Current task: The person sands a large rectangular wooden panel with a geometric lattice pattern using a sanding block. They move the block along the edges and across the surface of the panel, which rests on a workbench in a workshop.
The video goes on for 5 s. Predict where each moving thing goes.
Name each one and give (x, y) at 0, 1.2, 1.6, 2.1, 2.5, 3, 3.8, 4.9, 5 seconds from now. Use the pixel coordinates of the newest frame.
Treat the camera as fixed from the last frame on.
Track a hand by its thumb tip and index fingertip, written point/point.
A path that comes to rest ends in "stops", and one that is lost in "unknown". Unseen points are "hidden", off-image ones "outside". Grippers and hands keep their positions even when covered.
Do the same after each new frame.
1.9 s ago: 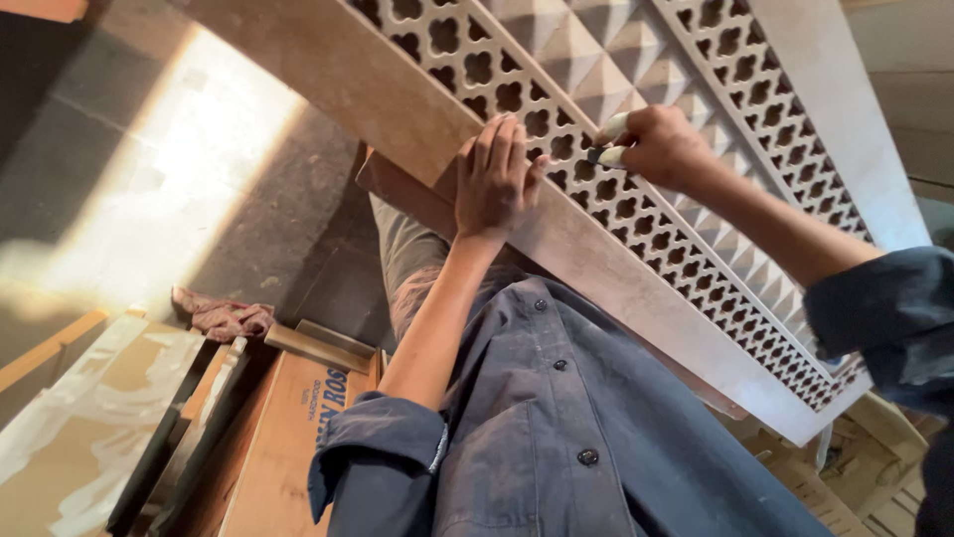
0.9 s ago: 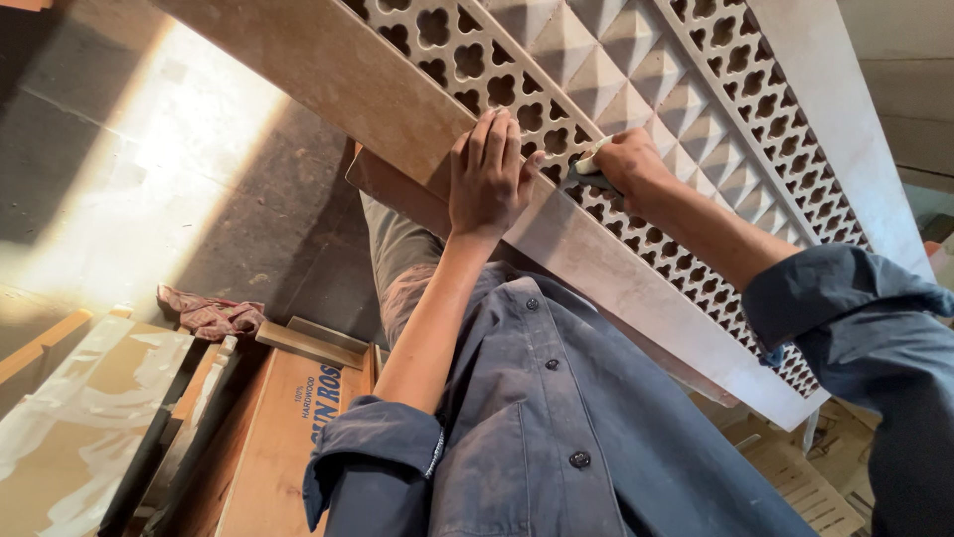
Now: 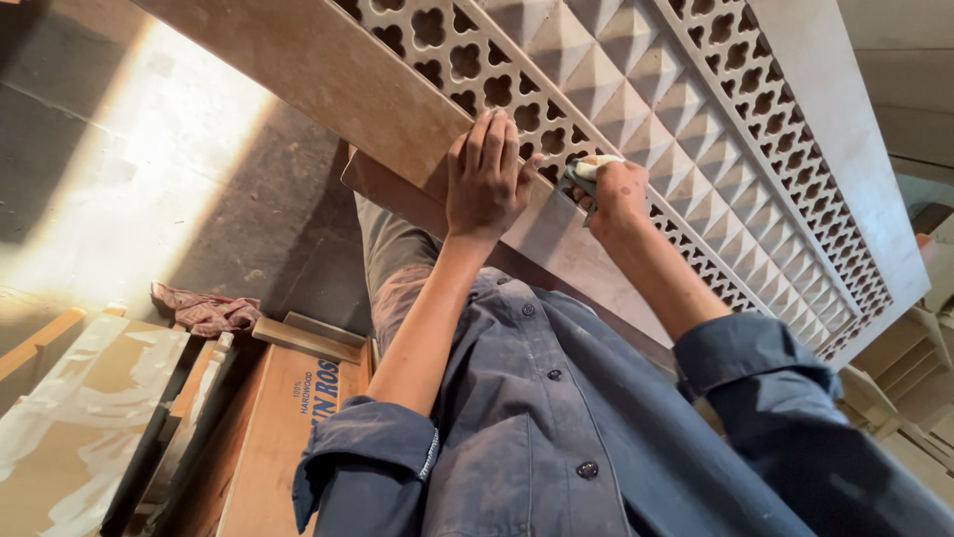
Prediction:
folded grey-green sandpaper: (577, 176) (585, 207) (556, 130) (558, 125) (559, 120) (560, 114) (543, 144) (521, 127) (525, 137)
left hand: (538, 152)/(509, 116) (579, 217)/(581, 215) (553, 136)/(539, 139) (536, 116)/(535, 121) (574, 131)/(555, 117) (576, 136)/(557, 113) (528, 142)/(530, 142) (521, 141)/(525, 135) (514, 141)/(520, 140)
right hand: (588, 165)/(581, 159) (597, 210)/(593, 194) (598, 177)/(595, 162) (600, 167)/(609, 136) (556, 155)/(566, 105) (567, 144)/(591, 85) (614, 201)/(622, 170) (606, 183)/(618, 149) (605, 182)/(617, 148)

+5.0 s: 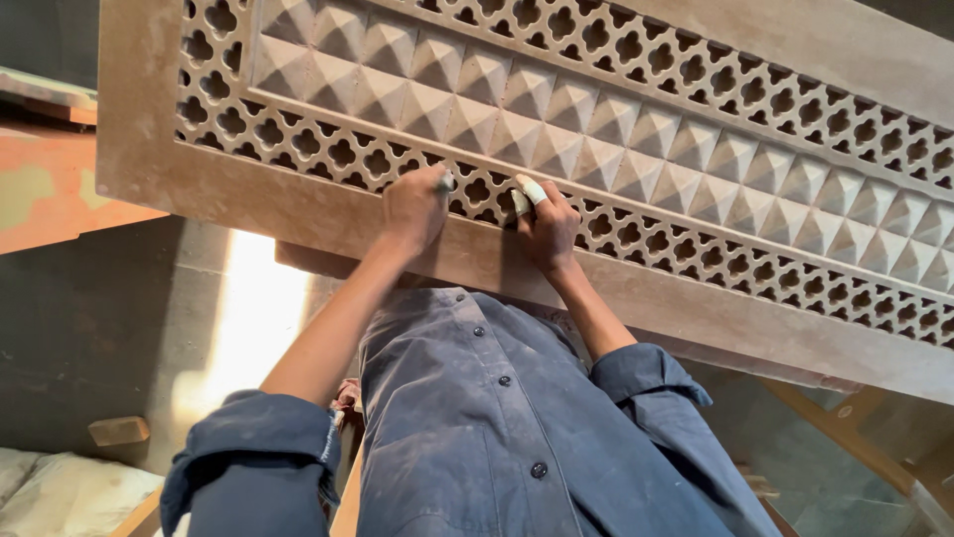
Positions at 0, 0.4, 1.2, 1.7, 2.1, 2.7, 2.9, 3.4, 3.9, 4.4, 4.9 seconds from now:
folded grey-green sandpaper: (446, 182) (449, 177) (410, 179) (458, 226) (461, 222) (480, 249) (486, 236) (489, 215) (483, 212) (471, 202) (474, 194)
left hand: (436, 188)/(440, 186) (446, 178)/(444, 188) (423, 175)/(415, 182) (464, 218)/(454, 207) (445, 227)/(439, 187) (423, 178)/(402, 134) (425, 176)/(403, 132) (425, 170)/(402, 121) (422, 163)/(397, 112) (421, 162)/(396, 113) (418, 156)/(390, 107)
right hand: (525, 207)/(520, 175) (522, 203)/(519, 178) (527, 202)/(523, 179) (477, 202)/(464, 205) (473, 197)/(467, 179) (484, 235)/(482, 210) (489, 221)/(481, 210) (493, 197)/(481, 196) (489, 199)/(484, 190) (479, 183)/(472, 180) (472, 204)/(475, 186)

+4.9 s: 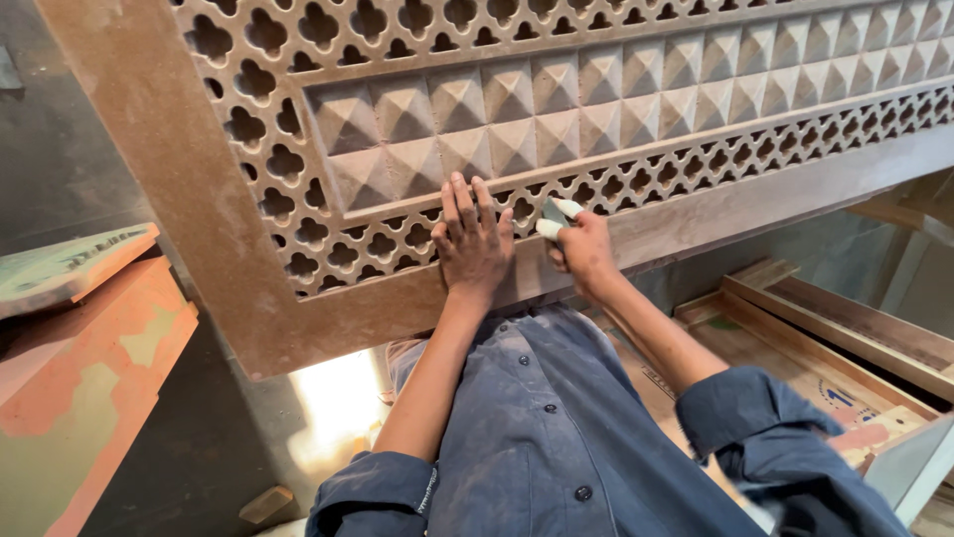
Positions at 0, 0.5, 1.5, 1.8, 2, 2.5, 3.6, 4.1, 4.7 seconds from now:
folded grey-green sandpaper: (553, 216) (552, 213) (590, 207) (587, 211) (589, 210) (600, 206) (570, 203) (575, 208) (546, 216)
left hand: (505, 210)/(471, 179) (503, 208)/(468, 176) (505, 209)/(473, 177) (504, 213)/(471, 180) (505, 210)/(473, 178) (512, 208)/(481, 176) (514, 208)/(485, 175) stops
right hand: (555, 227)/(551, 209) (558, 223)/(546, 207) (608, 233)/(607, 229) (613, 230)/(600, 227) (614, 228)/(602, 225) (627, 216)/(616, 211) (567, 212)/(565, 210) (577, 216)/(566, 208) (554, 238)/(553, 224)

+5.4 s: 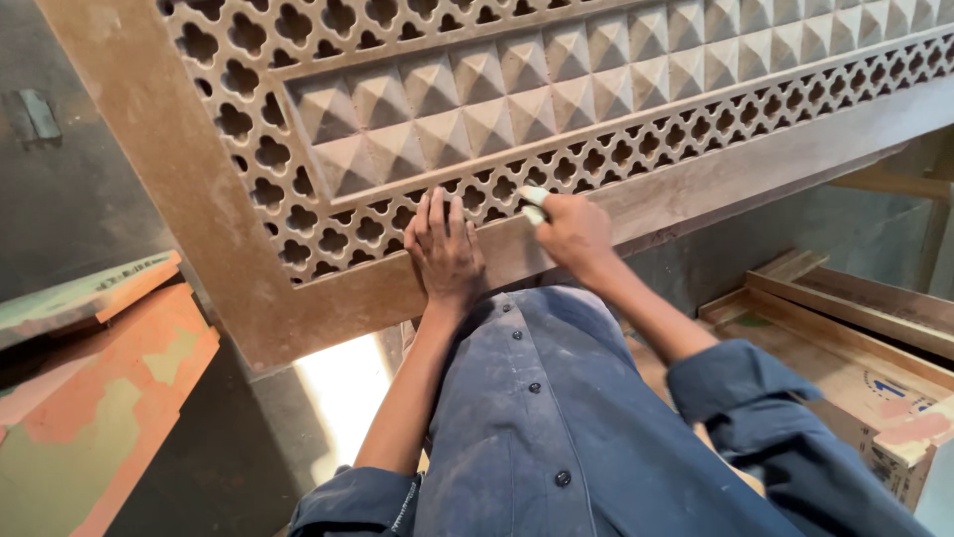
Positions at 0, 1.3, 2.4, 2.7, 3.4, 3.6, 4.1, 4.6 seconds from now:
folded grey-green sandpaper: (529, 206) (547, 233) (535, 211) (532, 204) (535, 208) (530, 201) (540, 213) (542, 223)
left hand: (473, 228)/(462, 198) (540, 233)/(550, 246) (524, 200)/(520, 199) (537, 197)/(519, 195) (554, 206)/(531, 204) (547, 201)/(532, 205) (524, 207)/(525, 211) (545, 209)/(545, 216)
right hand: (543, 216)/(543, 210) (556, 258)/(557, 218) (597, 209)/(596, 180) (554, 225)/(542, 199) (558, 211)/(552, 175) (587, 197)/(598, 160) (590, 192)/(595, 164) (595, 192)/(599, 170)

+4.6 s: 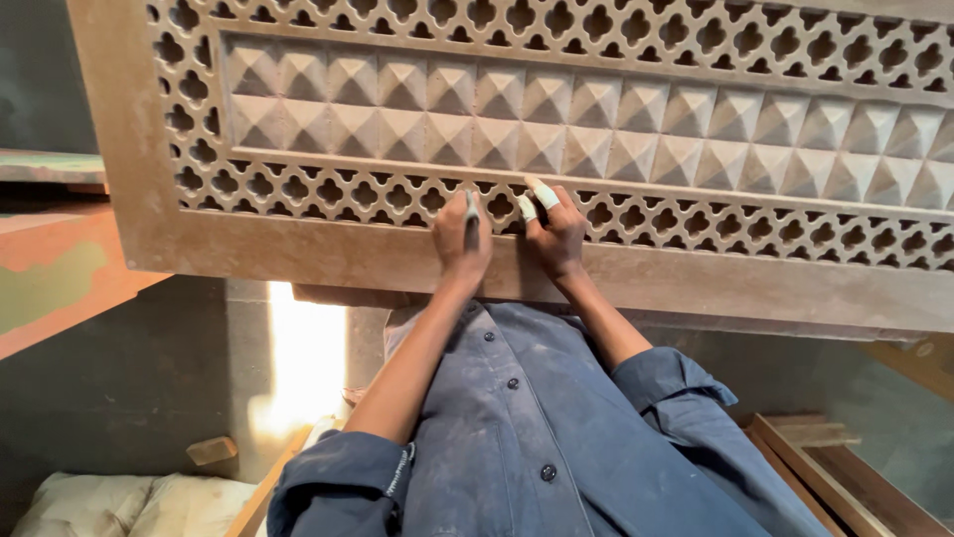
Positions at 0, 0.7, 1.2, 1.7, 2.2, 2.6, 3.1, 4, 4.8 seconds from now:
folded grey-green sandpaper: (471, 218) (461, 221) (475, 204) (441, 211) (459, 238) (502, 249) (511, 229) (539, 218) (522, 211)
left hand: (477, 205)/(476, 213) (459, 205)/(462, 199) (478, 211)/(472, 209) (476, 201)/(478, 223) (497, 230)/(498, 254) (451, 228)/(490, 245) (524, 265)/(529, 258) (451, 201)/(446, 188) (453, 195)/(444, 186)
right hand: (525, 201)/(530, 178) (526, 200)/(530, 176) (530, 201)/(533, 177) (524, 198)/(526, 178) (515, 243)/(506, 219) (546, 235)/(528, 223) (505, 244)/(505, 219) (567, 220)/(554, 216) (537, 224)/(533, 226)

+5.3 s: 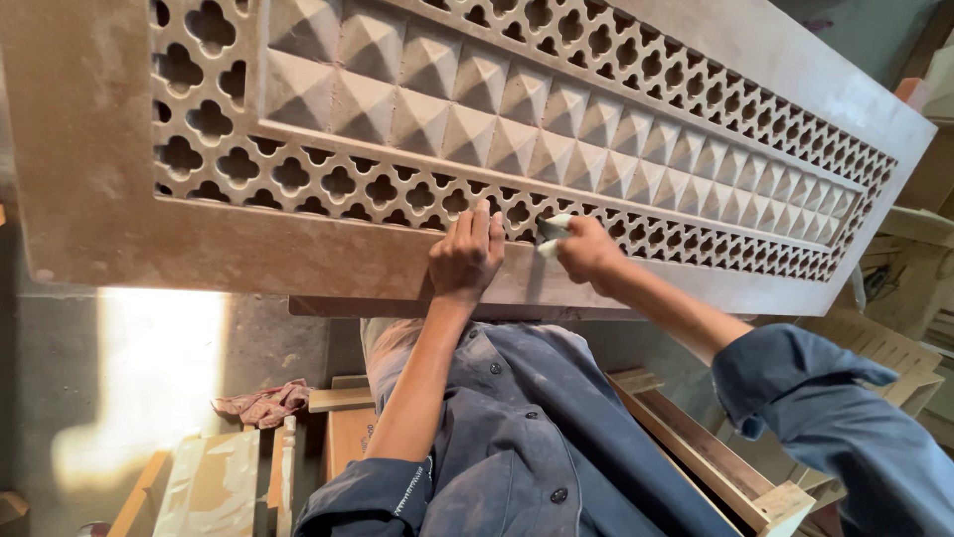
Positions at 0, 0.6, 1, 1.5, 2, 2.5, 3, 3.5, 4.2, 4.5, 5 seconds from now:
folded grey-green sandpaper: (549, 230) (555, 227) (551, 219) (550, 223) (573, 233) (564, 211) (572, 209) (578, 188) (551, 170) (551, 162) (584, 154)
left hand: (496, 215)/(485, 202) (498, 214)/(487, 200) (498, 215)/(487, 205) (500, 212)/(489, 218) (497, 209)/(487, 212) (502, 208)/(492, 214) (505, 205)/(495, 218) (508, 203)/(496, 217) (518, 233)/(503, 216) (521, 227)/(505, 210) (523, 224)/(502, 207)
right hand: (555, 251)/(548, 242) (569, 243)/(560, 238) (549, 228)/(558, 231) (547, 239)/(545, 227) (567, 250)/(557, 225) (582, 227)/(579, 226) (595, 224)/(601, 216) (605, 214)/(596, 205) (573, 173)/(580, 164) (577, 167)/(578, 160) (606, 156)/(600, 162)

